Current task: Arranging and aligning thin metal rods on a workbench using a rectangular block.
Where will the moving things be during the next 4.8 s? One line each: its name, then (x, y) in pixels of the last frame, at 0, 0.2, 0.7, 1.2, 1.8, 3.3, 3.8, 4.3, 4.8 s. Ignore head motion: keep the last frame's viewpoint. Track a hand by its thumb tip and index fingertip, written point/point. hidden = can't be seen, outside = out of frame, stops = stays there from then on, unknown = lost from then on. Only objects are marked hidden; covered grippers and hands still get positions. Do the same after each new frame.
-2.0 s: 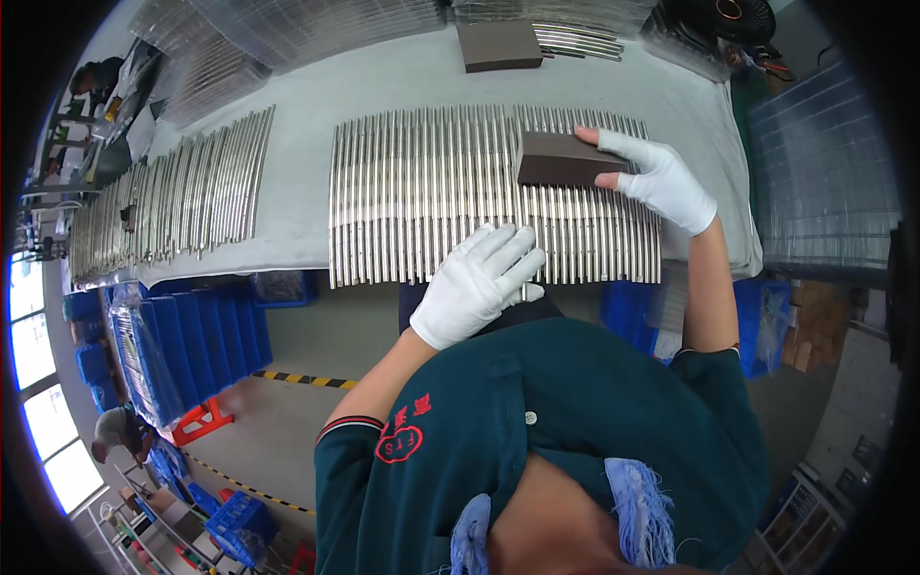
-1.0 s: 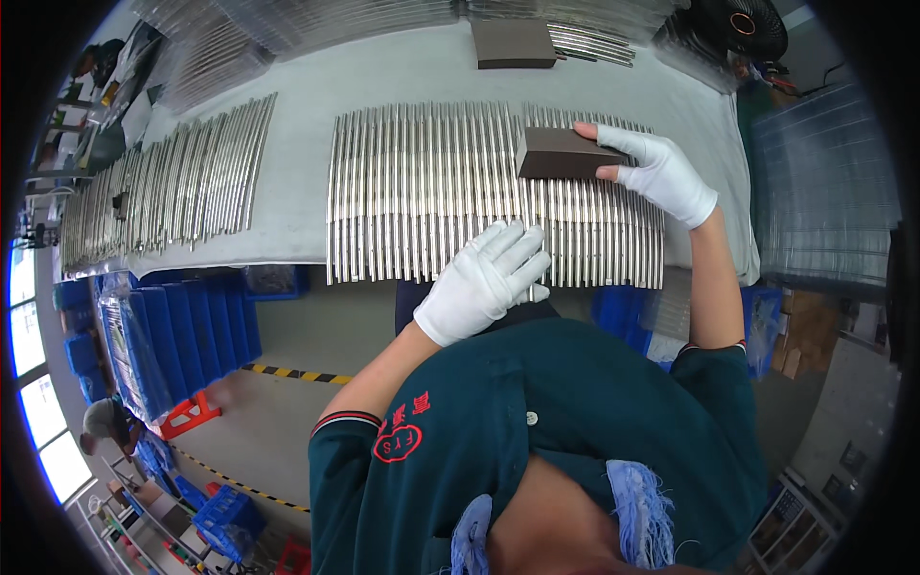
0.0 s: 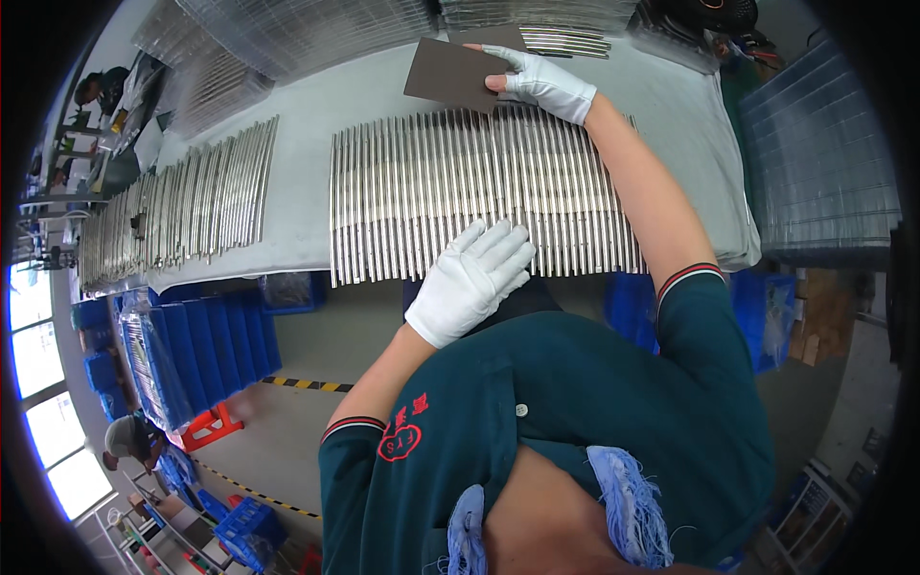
dark brown rectangular block: (454, 75) (450, 70) (510, 44) (659, 46) (659, 57) (660, 64) stops
row of thin metal rods: (487, 193) (485, 192) (491, 191) (504, 187) (499, 186) (503, 188) (507, 187) (512, 188) (503, 190)
left hand: (519, 282)/(524, 243) (456, 231)/(439, 191) (385, 183)/(344, 165) (402, 200)/(362, 177) (423, 293)/(386, 212) (416, 294)/(370, 220) (470, 296)/(434, 209) (429, 288)/(377, 218) (463, 302)/(429, 218)
right hand: (478, 81)/(465, 48) (474, 78)/(460, 51) (531, 67)/(532, 23) (655, 67)/(686, 50) (661, 77)/(688, 58) (661, 79)/(685, 62) unknown

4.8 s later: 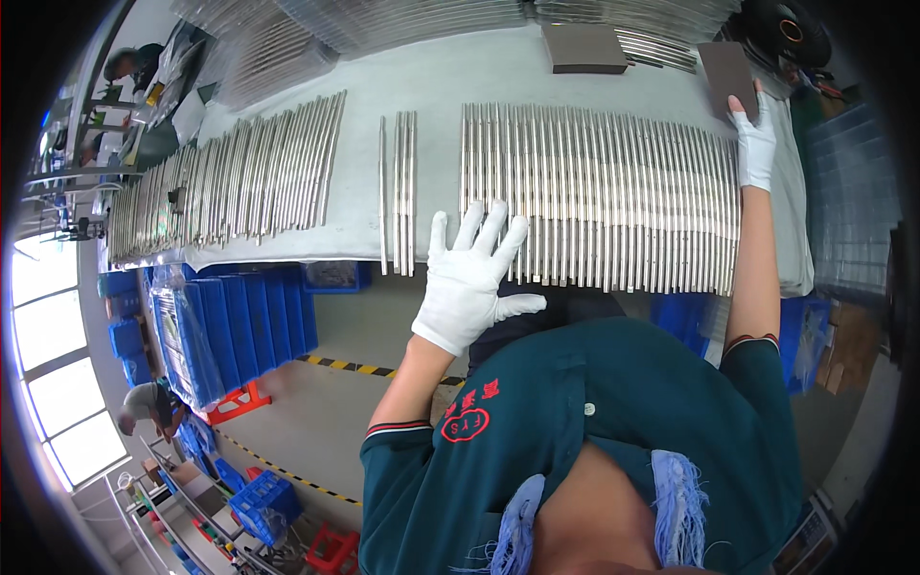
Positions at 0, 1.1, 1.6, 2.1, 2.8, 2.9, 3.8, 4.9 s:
left hand: (542, 306)/(515, 216) (525, 302)/(500, 213) (566, 316)/(562, 224) (572, 312)/(564, 216) (553, 315)/(541, 224) (561, 315)/(556, 226) (604, 308)/(621, 226) (609, 312)/(626, 233)

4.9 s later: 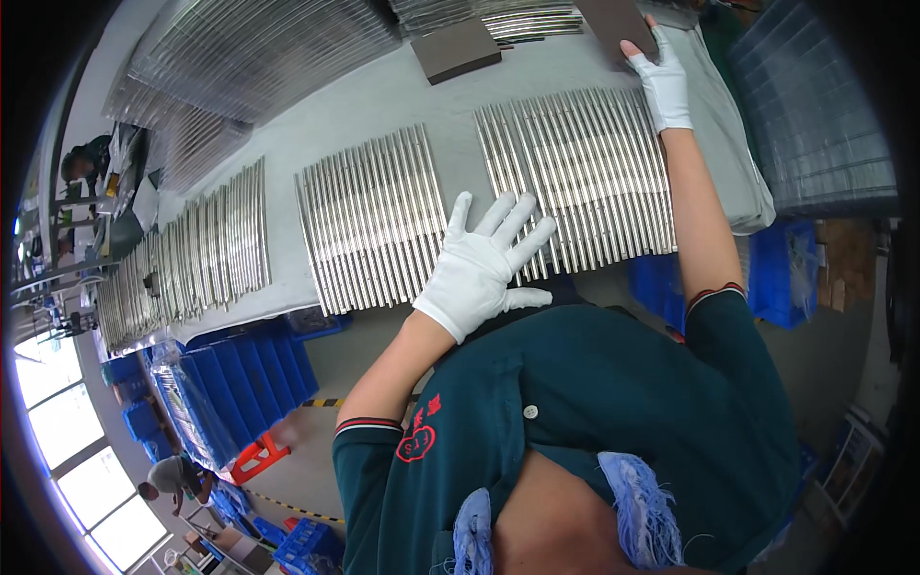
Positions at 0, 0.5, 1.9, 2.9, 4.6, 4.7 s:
dark brown rectangular block: (617, 27) (617, 26) (651, 23) (633, 20) (558, 44) (558, 46)
row of thin metal rods: (493, 197) (484, 197) (475, 195) (473, 199) (451, 202) (451, 202)
left hand: (547, 301)/(543, 218) (577, 300)/(583, 213) (547, 306)/(556, 221) (576, 306)/(592, 225) (635, 248)/(658, 194) (631, 242)/(657, 190)
right hand: (623, 44)/(644, 19) (621, 40)/(642, 21) (650, 32)/(664, 19) (634, 28)/(641, 16) (576, 61)/(582, 17) (571, 65)/(574, 20)

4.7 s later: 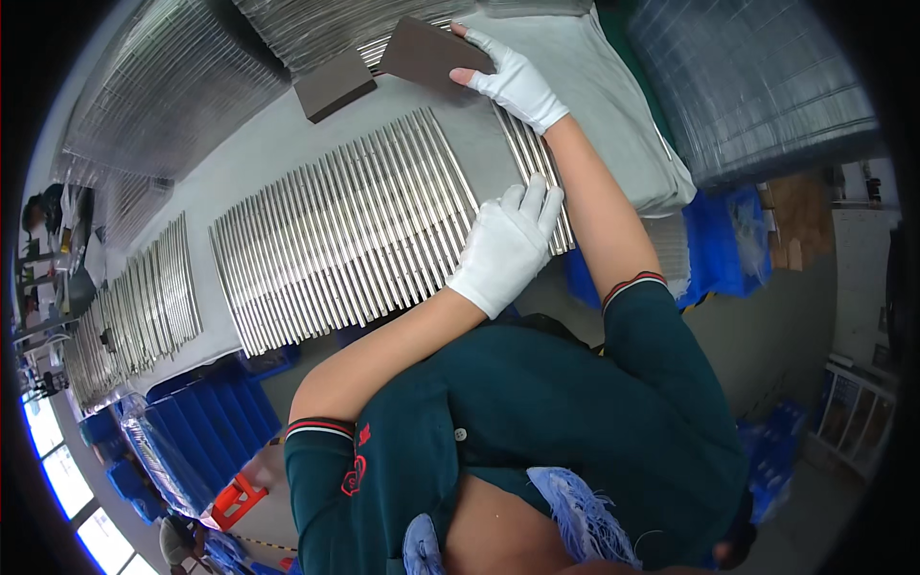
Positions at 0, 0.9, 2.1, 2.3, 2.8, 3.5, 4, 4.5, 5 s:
dark brown rectangular block: (436, 59) (525, 128) (553, 96) (503, 143) (528, 130) (554, 125) (532, 152) (500, 170) (595, 144)
left hand: (533, 245)/(551, 188) (529, 278)/(518, 241) (534, 278)/(514, 248) (537, 281)/(518, 248) (536, 281)/(516, 248) (530, 280)/(517, 244) (530, 278)/(523, 246) (530, 279)/(523, 247) (526, 281)/(525, 255)
right hand: (447, 76)/(453, 29) (553, 134)/(528, 87) (579, 117)/(567, 67) (533, 160)/(508, 115) (552, 142)/(525, 99) (588, 145)/(573, 93) (562, 165)/(537, 120) (534, 184)/(504, 138) (626, 169)/(618, 108)

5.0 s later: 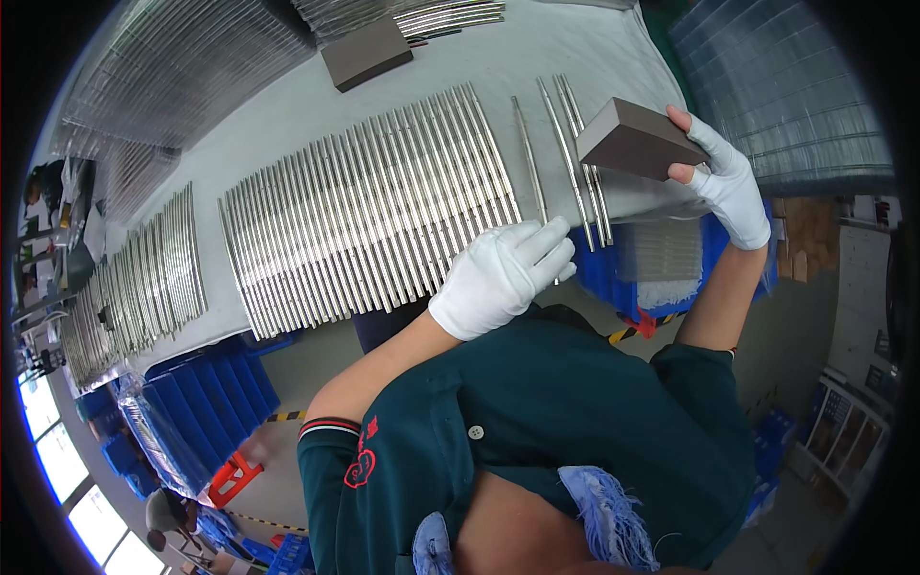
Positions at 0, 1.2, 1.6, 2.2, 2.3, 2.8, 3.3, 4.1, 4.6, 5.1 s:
dark brown rectangular block: (638, 142) (611, 164) (552, 184) (611, 147) (582, 153) (535, 157) (569, 172) (649, 119) (603, 127) (524, 129)
left hand: (558, 274)/(562, 248) (553, 269)/(551, 246) (555, 270)/(554, 247) (551, 268)/(551, 248) (551, 270)/(550, 247) (551, 271)/(549, 250) stops
right hand: (667, 171)/(664, 110) (642, 188)/(625, 131) (593, 206)/(568, 151) (642, 175)/(631, 117) (613, 174)/(594, 117) (575, 173)/(549, 124) (604, 189)/(578, 136) (666, 151)/(679, 101) (629, 157)/(632, 103) (557, 145)/(533, 99)

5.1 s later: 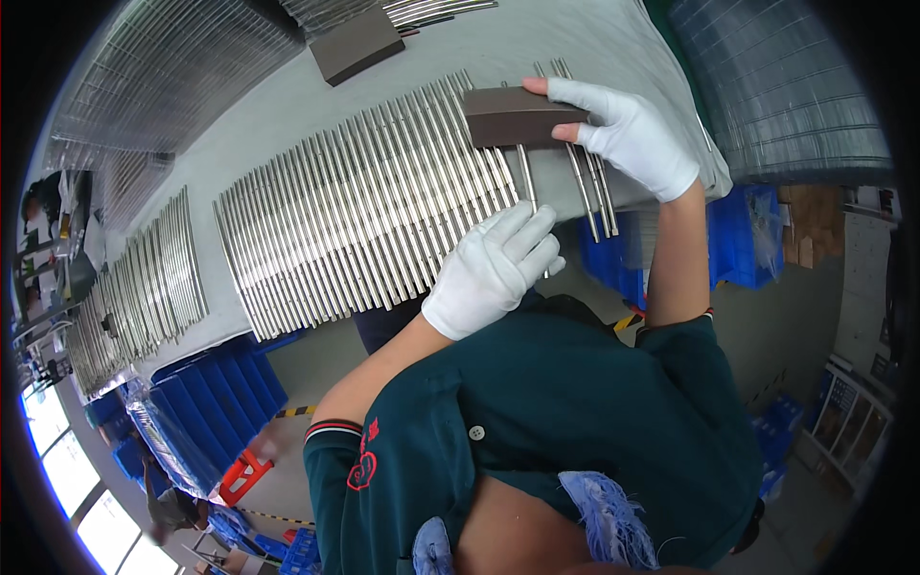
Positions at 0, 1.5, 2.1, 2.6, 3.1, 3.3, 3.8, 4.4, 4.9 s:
dark brown rectangular block: (522, 116) (541, 167) (701, 64) (683, 68) (662, 69) (583, 65) (461, 3) (387, 44) (375, 66)
row of thin metal rods: (362, 208) (362, 208) (362, 208) (362, 208) (367, 207) (367, 206) (378, 203) stops
single thin metal rod: (528, 171) (522, 168) (520, 168) (513, 157) (508, 155) hidden hidden hidden hidden
small bunch of thin metal rods: (585, 161) (585, 161) (585, 161) (585, 161) (585, 161) (583, 156) (525, 166) (522, 160) (525, 167)
left hand: (552, 268)/(547, 246) (547, 261)/(539, 242) (543, 262)/(539, 247) (552, 247)/(546, 211) (552, 249)/(540, 199) (550, 246)/(538, 195) (571, 263)/(568, 204) (568, 252)/(568, 205) (559, 260)/(568, 207)
right hand: (557, 132)/(530, 85) (582, 189)/(552, 133) (703, 93)/(729, 62) (699, 102)/(701, 67) (679, 104)/(670, 67) (618, 90)/(586, 70) (510, 13)/outside (422, 36)/(404, 24) (394, 70)/(378, 36)

